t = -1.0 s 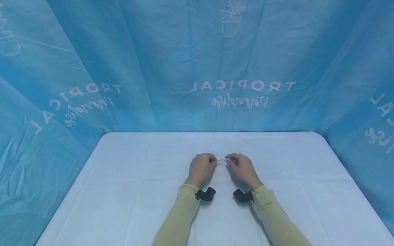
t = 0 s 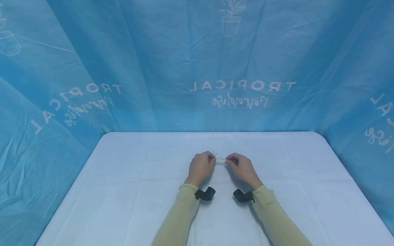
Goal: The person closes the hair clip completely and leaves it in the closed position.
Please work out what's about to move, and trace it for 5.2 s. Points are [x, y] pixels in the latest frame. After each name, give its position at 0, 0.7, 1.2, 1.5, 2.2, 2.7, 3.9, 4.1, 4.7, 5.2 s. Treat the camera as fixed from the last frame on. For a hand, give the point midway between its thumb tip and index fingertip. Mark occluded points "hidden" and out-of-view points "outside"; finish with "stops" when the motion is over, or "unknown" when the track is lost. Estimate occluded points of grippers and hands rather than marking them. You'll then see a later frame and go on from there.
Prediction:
left hand: [215, 159] [216, 159] [217, 158] [219, 158] [219, 158] [220, 159] [220, 158] [220, 158] [221, 157] [224, 158]
right hand: [228, 160] [228, 160] [229, 159] [229, 159] [230, 158] [230, 158] [230, 157] [231, 156] stops

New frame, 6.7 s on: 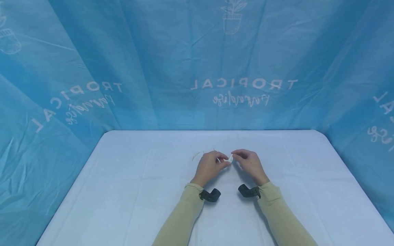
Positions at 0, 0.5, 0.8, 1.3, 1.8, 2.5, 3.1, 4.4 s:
left hand: [230, 161] [233, 163] [235, 163] [236, 164] [236, 164] [238, 164] [236, 163] [216, 155]
right hand: [234, 154] [235, 155] [237, 154] [240, 155] [242, 156] [242, 156] [244, 153] [232, 151]

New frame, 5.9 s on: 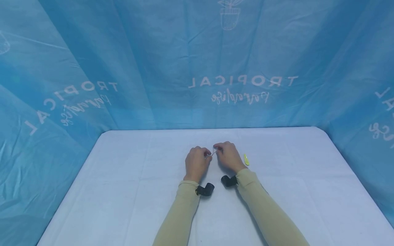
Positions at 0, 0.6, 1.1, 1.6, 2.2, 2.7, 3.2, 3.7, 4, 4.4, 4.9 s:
right hand: [217, 149] [216, 149] [217, 149] [217, 148] [220, 148] [222, 149] [223, 150] [223, 152] stops

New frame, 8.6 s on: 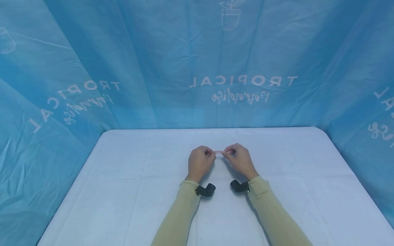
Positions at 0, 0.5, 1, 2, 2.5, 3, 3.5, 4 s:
pink snap hair clip: [219, 152] [219, 152] [221, 151] [225, 152] [226, 154] [228, 156] stops
left hand: [214, 153] [214, 153] [216, 153] [222, 157] [224, 159] [228, 161] stops

